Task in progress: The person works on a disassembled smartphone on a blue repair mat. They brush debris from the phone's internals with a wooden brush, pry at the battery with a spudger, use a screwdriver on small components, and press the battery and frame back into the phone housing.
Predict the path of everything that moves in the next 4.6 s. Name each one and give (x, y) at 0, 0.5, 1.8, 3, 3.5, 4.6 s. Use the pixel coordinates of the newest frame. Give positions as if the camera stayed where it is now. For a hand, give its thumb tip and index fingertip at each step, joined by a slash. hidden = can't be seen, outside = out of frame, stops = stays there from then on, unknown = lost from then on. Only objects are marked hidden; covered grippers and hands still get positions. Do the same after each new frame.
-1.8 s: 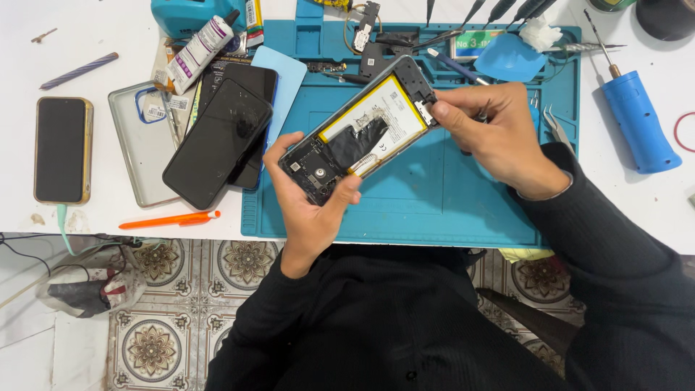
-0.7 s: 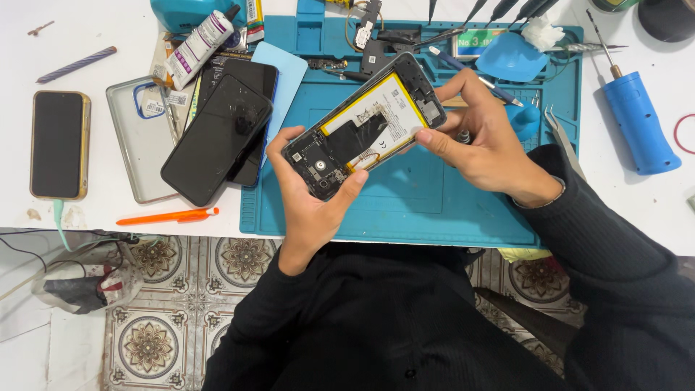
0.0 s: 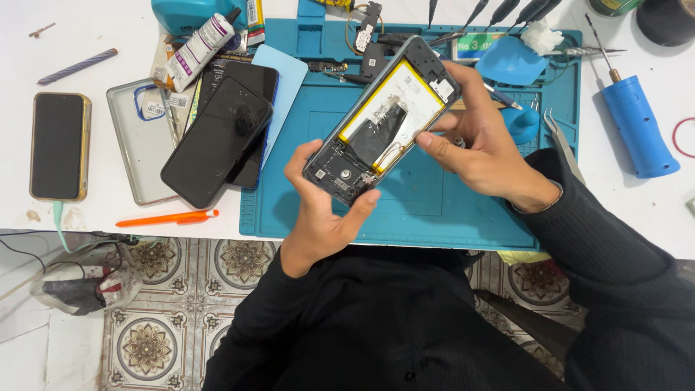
disassembled smartphone with exposed battery: (381, 121) (391, 117) (379, 139) (381, 168) (381, 165) (376, 172)
left hand: (373, 194)/(321, 143) (374, 193)/(328, 137) (284, 167)/(336, 158) (291, 161)/(338, 148) (303, 161)/(344, 149) (293, 167)/(337, 152)
right hand: (424, 139)/(432, 71) (427, 135)/(439, 66) (462, 110)/(438, 141) (429, 133)/(432, 79) (411, 145)/(408, 131) (432, 128)/(430, 113)

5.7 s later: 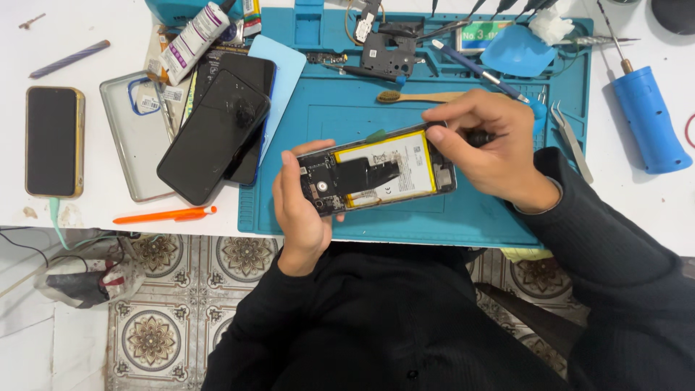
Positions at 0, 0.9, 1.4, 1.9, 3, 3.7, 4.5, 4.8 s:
disassembled smartphone with exposed battery: (377, 169) (399, 159) (403, 174) (391, 152) (384, 158) (386, 151) (375, 164) (380, 179)
left hand: (282, 155)/(331, 145) (320, 145)/(355, 137) (348, 162)/(365, 156) (296, 159)/(342, 132) (307, 154)/(350, 137) (328, 162)/(328, 120) (367, 205)/(359, 132) (376, 216)/(371, 146)
right hand: (434, 130)/(434, 118) (462, 107)/(456, 105) (447, 126)/(444, 140) (461, 104)/(430, 116) (438, 116)/(434, 140) (450, 93)/(433, 123) (447, 96)/(429, 100) (467, 75)/(453, 89)

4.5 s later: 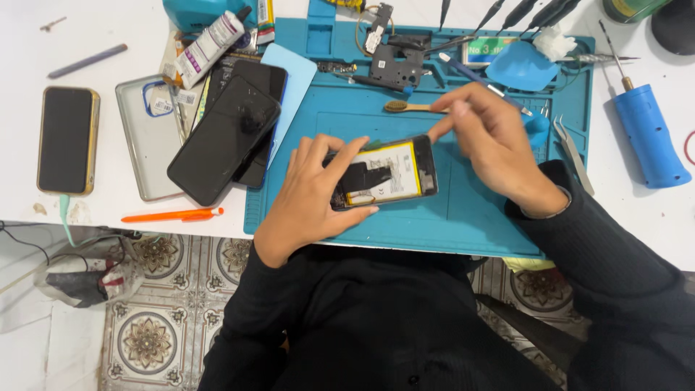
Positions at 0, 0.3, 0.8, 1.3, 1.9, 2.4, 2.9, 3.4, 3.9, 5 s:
disassembled smartphone with exposed battery: (380, 173) (385, 187) (383, 194) stops
dark precision screwdriver with silver cap: hidden hidden (463, 136) (448, 117) (442, 179) (454, 135) (448, 122) (426, 132) (418, 157) (422, 162)
left hand: (371, 213)/(366, 142) (380, 224)/(377, 156) (376, 231)/(379, 165) (379, 231)/(373, 168) (343, 229)/(340, 165) (400, 250)/(378, 150) (395, 191)/(365, 139) (373, 166)/(361, 135) (368, 166)/(360, 154) (368, 169)/(366, 162)
right hand: (452, 110)/(434, 113) (472, 91)/(458, 103) (454, 103)/(443, 109) (430, 128)/(425, 109) (435, 241)/(431, 170) (443, 169)/(445, 116) (441, 134)/(443, 113) (422, 143)/(421, 125) (419, 170)/(412, 150) (421, 175)/(415, 157)

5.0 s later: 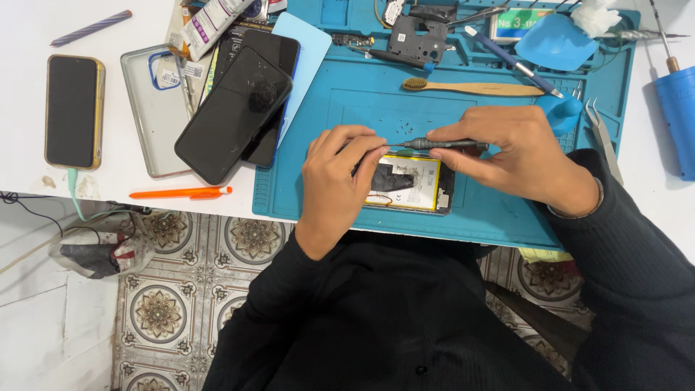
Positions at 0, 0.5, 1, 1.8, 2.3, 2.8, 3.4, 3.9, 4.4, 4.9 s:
dark precision screwdriver with silver cap: (439, 144) (449, 146) (473, 136) (457, 152) (462, 152) (462, 153) (451, 148) (457, 149) (456, 152) (452, 154)
left hand: (382, 150)/(380, 142) (409, 175)/(397, 147) (422, 191)/(400, 169) (417, 186)/(398, 170) (417, 186)/(398, 170) (374, 130)/(371, 112) (392, 149)/(387, 148) (389, 146)/(391, 158) stops
right hand: (437, 158)/(432, 139) (441, 159)/(441, 140) (454, 147)/(459, 136) (456, 160)/(458, 145) (455, 165)/(442, 138) (448, 169)/(434, 141) (436, 162)/(443, 145) (442, 164)/(472, 145) (440, 168)/(473, 149) (436, 168)/(466, 156)

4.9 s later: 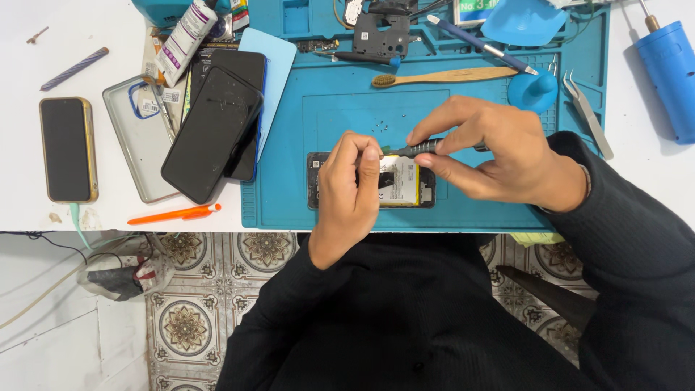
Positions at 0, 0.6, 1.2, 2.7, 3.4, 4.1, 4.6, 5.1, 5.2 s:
disassembled smartphone with exposed battery: (375, 180) (375, 180) (376, 178) (375, 178) (374, 176) (376, 176) (383, 175) stops
dark precision screwdriver with silver cap: (432, 146) (440, 136) (455, 166) (442, 187) hidden hidden hidden hidden hidden
left hand: (373, 145)/(376, 155) (362, 153)/(357, 129) (385, 214)/(368, 148) (383, 216)/(368, 150) (384, 212)/(367, 149) (384, 212)/(368, 149) (392, 211)/(376, 147) stops
right hand: (419, 161)/(445, 146) (426, 144)/(456, 130) (430, 185)/(445, 169) (428, 206)/(432, 190) (419, 234)/(429, 211) (421, 232)/(419, 207) (447, 241)/(432, 209) (457, 237)/(441, 202) (454, 239)/(440, 203)

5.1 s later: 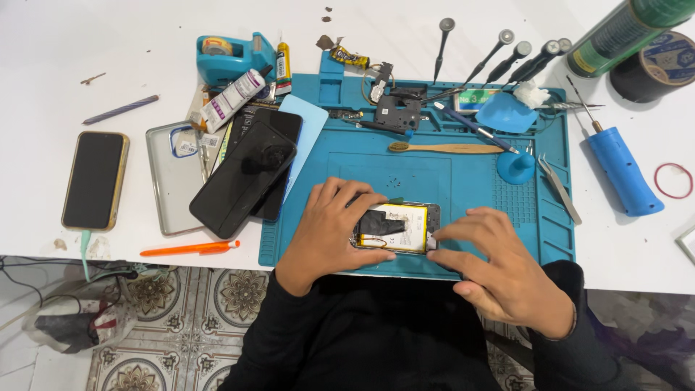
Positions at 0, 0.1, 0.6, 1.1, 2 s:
dark precision screwdriver with silver cap: hidden hidden (457, 267) (463, 205) (456, 224)
left hand: (393, 262)/(381, 202) (393, 261)/(381, 202) (392, 260)/(380, 202) (395, 265)/(384, 206) (392, 228)/(384, 201)
right hand: (453, 286)/(437, 255) (451, 287)/(435, 255) (439, 276)/(452, 256) (461, 212)/(468, 207) (459, 224)/(468, 220)

